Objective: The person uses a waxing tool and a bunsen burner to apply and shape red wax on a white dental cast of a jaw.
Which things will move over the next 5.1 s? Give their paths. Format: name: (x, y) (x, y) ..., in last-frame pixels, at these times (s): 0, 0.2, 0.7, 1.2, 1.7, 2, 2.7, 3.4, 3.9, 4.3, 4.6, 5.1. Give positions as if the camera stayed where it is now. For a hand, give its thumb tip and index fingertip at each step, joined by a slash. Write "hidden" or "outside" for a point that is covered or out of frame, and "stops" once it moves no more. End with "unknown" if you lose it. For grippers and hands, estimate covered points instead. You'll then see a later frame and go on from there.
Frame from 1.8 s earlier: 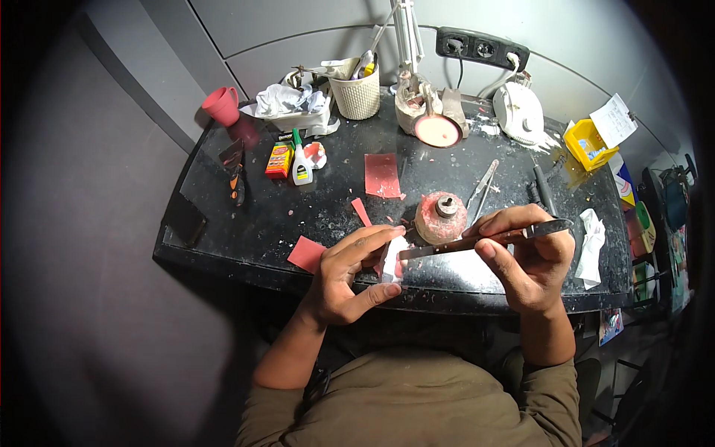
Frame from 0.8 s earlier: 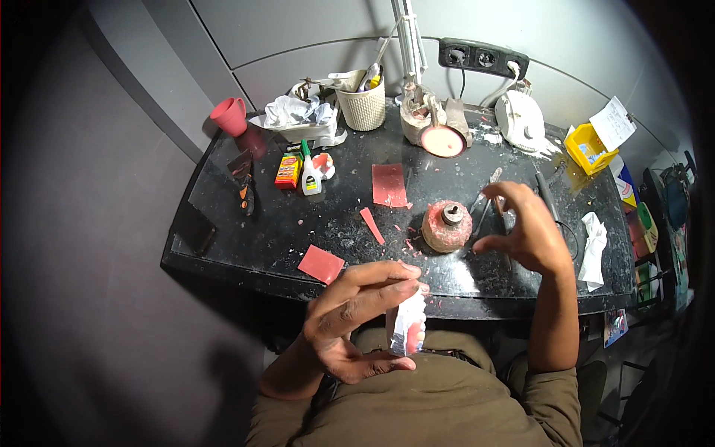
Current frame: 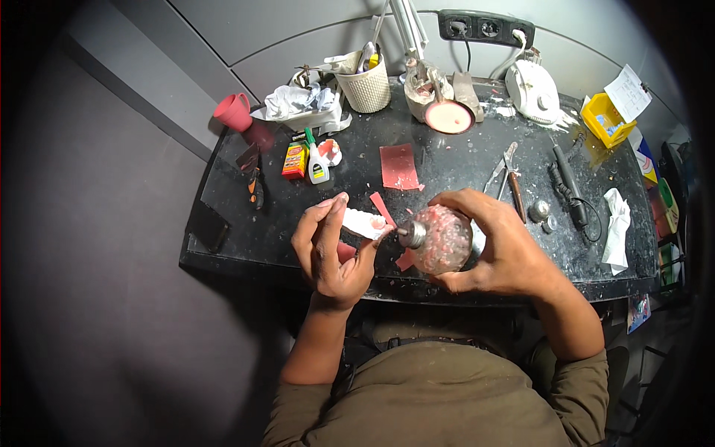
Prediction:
wax-spattered glass spirit burner: (439, 239) (434, 242) (454, 214) (450, 229) (431, 257) (435, 241) (438, 235) (448, 227) (433, 245) (448, 223) (433, 246) (435, 242)
left hand: (384, 227)/(336, 198) (374, 225)/(338, 201) (390, 237)/(342, 197) (364, 262)/(353, 196) (363, 259)/(346, 195) (362, 261)/(345, 195) (372, 259)/(356, 199) (387, 239)/(339, 201) (381, 235)/(347, 208) (375, 232)/(352, 214) (373, 232)/(356, 217) (373, 234)/(359, 217)
right hand: (445, 274)/(441, 204) (439, 277)/(435, 208) (452, 253)/(459, 185) (449, 269)/(457, 191) (436, 290)/(434, 219) (437, 279)/(441, 208) (436, 276)/(444, 200) (444, 266)/(454, 193) (439, 278)/(443, 210) (448, 258)/(458, 189) (438, 281)/(441, 212) (439, 277)/(444, 208)

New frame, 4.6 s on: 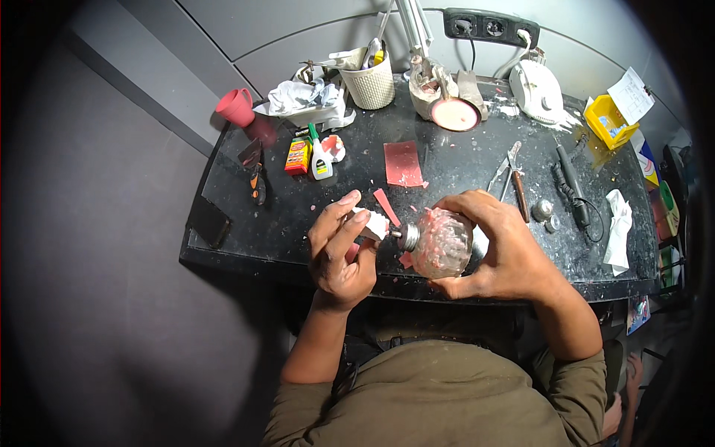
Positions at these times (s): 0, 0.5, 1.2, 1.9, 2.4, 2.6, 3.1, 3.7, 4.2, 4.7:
white dental cast with red wax: (373, 225) (375, 226) (386, 229) (393, 228) (391, 228) (388, 229) (366, 225) (393, 232) (385, 237) (427, 277)
wooden-handled wax knife: (521, 193) (521, 193) (548, 151) (561, 128) (524, 107) (525, 111) (549, 119) (564, 139) (548, 140) (557, 131)
wax-spattered glass spirit burner: (439, 242) (441, 239) (477, 194) stops
left hand: (377, 229)/(361, 213) (377, 230)/(364, 212) (409, 270)/(371, 199) (413, 262)/(377, 201) (413, 260)/(376, 202) (411, 261)/(375, 203) (376, 243)/(347, 191) (410, 261)/(383, 206) (405, 267)/(376, 211) (420, 321)/(430, 220)
right hand: (441, 278)/(446, 209) (443, 274)/(448, 205) (492, 221)/(495, 173) (555, 127)/(550, 124) (538, 110)/(530, 100) (530, 114)/(525, 106) (542, 105)/(535, 108) (572, 130)/(567, 127) (556, 130)/(551, 127) (528, 119)/(524, 119)

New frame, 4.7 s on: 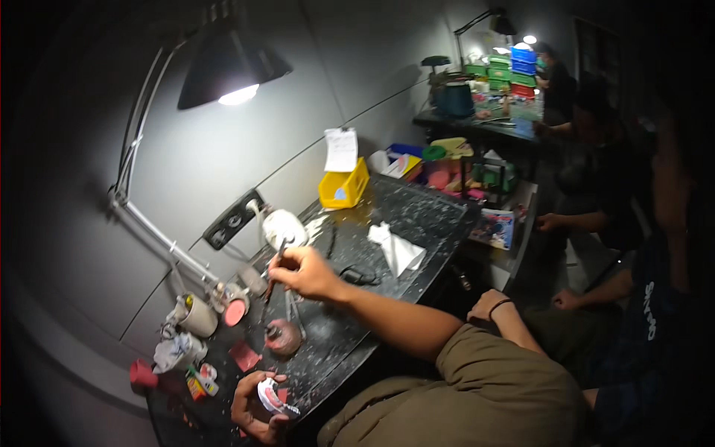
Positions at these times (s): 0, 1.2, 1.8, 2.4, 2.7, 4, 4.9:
white dental cast with red wax: (275, 399) (228, 385) (365, 403) (295, 382) (269, 371) (278, 383) (278, 383)
wooden-handled wax knife: (275, 269) (281, 255) (288, 246) (279, 248) (282, 259) (274, 334) (273, 336)
left hand: (283, 420)/(259, 373) (232, 382)/(225, 365) (374, 407)/(357, 363) (547, 307)/(538, 227) (240, 368)/(278, 345) (302, 388)/(261, 366) (303, 389)/(264, 368)
right hand: (270, 272)/(271, 272) (282, 241)/(283, 248) (284, 235)/(284, 244) (279, 236)/(278, 245) (276, 250)/(277, 257) (284, 323)/(274, 308) (283, 333)/(275, 321)

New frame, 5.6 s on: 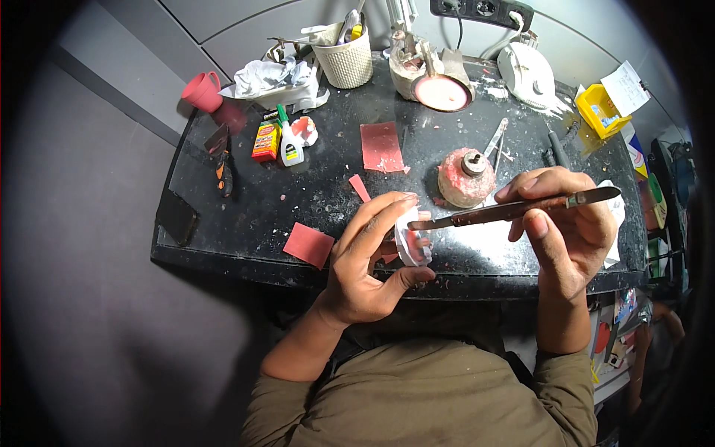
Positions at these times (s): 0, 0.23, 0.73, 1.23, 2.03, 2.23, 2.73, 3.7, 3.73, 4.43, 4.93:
white dental cast with red wax: (412, 238) (411, 238) (410, 237) (410, 237) (414, 262) (415, 290) (372, 218) (356, 212) (357, 213) (364, 226) (368, 224)
wooden-handled wax knife: (514, 210) (515, 212) (512, 216) (510, 207) (544, 177) (530, 187) (542, 171) stops
wax-spattered glass spirit burner: (466, 178) (466, 178) (466, 178) (466, 178) (466, 178) (466, 178) (465, 177) (449, 218) (448, 217) (461, 209) (451, 227)
left hand: (435, 274)/(413, 200) (435, 275)/(413, 200) (433, 273)/(409, 201) (432, 269)/(409, 200) (432, 297)/(413, 221) (437, 324)/(414, 240) (400, 247)/(356, 183) (383, 239)/(336, 173) (383, 240)/(337, 174) (386, 267)/(347, 183) (392, 272)/(354, 184)
right hand: (523, 217)/(529, 187) (523, 221)/(530, 189) (524, 218)/(530, 189) (521, 214)/(527, 185) (546, 148)/(551, 167) (526, 165)/(538, 177) (459, 220)/(479, 157) (449, 259)/(453, 175) (449, 258)/(454, 175) (458, 246)/(470, 169) (452, 264)/(454, 187)

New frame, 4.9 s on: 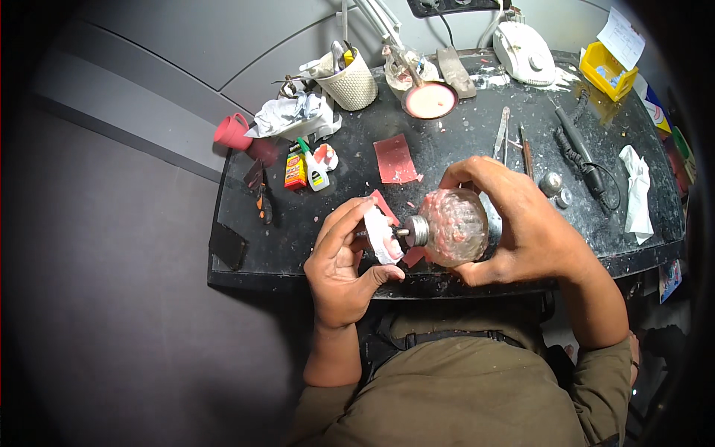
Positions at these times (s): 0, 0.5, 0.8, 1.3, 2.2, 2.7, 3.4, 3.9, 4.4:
wax-spattered glass spirit burner: (451, 227) (447, 236) (455, 215) (447, 238) (451, 220) (450, 222) (442, 238) (453, 207) (445, 239)
left hand: (408, 275)/(366, 201) (409, 272)/(367, 204) (409, 277)/(366, 204) (392, 253)/(364, 205) (393, 252)/(359, 208) (400, 274)/(364, 205) (394, 277)/(366, 208) stops
right hand: (465, 262)/(452, 189) (465, 269)/(452, 192) (464, 250)/(461, 180) (463, 270)/(449, 193) (459, 254)/(458, 183) (457, 255)/(455, 182) (460, 270)/(447, 195) (460, 242)/(464, 171) (461, 270)/(449, 195)

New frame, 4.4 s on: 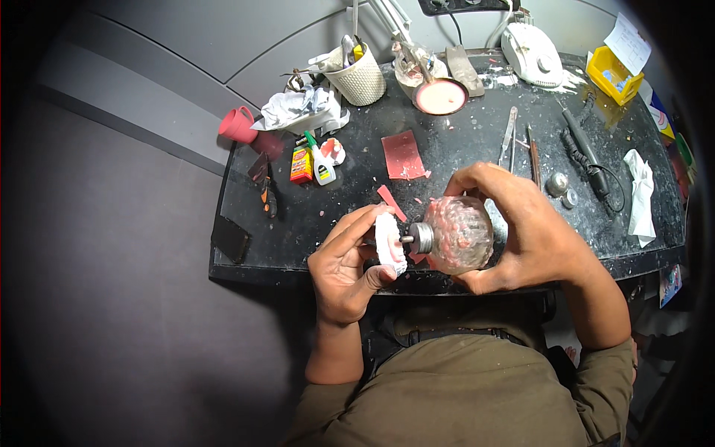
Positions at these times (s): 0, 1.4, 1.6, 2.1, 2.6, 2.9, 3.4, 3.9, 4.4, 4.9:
white dental cast with red wax: (390, 242) (378, 247) (377, 241) (381, 244) (408, 297) (404, 298) (378, 263) (368, 268) (381, 259) (393, 257)
wax-spattered glass spirit burner: (456, 235) (470, 195) (461, 212) (469, 199) (471, 192) stops
flat steel carving tool: (507, 134) (507, 134) (507, 134) (507, 134) (507, 134) (507, 134) (545, 160) (582, 192) (614, 226) (494, 289)
left hand: (398, 271)/(375, 203) (378, 268)/(363, 207) (379, 258)/(360, 205) (386, 268)/(361, 205) (415, 346)/(394, 246) (399, 346)/(403, 241) (333, 236)/(412, 231) (323, 250)/(405, 232) (344, 259)/(395, 218) (371, 264)/(394, 220)
right hand: (469, 267)/(459, 191) (473, 239)/(473, 145) (464, 249)/(459, 167) (471, 226)/(477, 170) (541, 175)/(552, 131) (567, 193)/(574, 174) (520, 153)/(510, 151) (588, 98)/(584, 84) (597, 224)/(567, 183) (455, 283)/(453, 268)

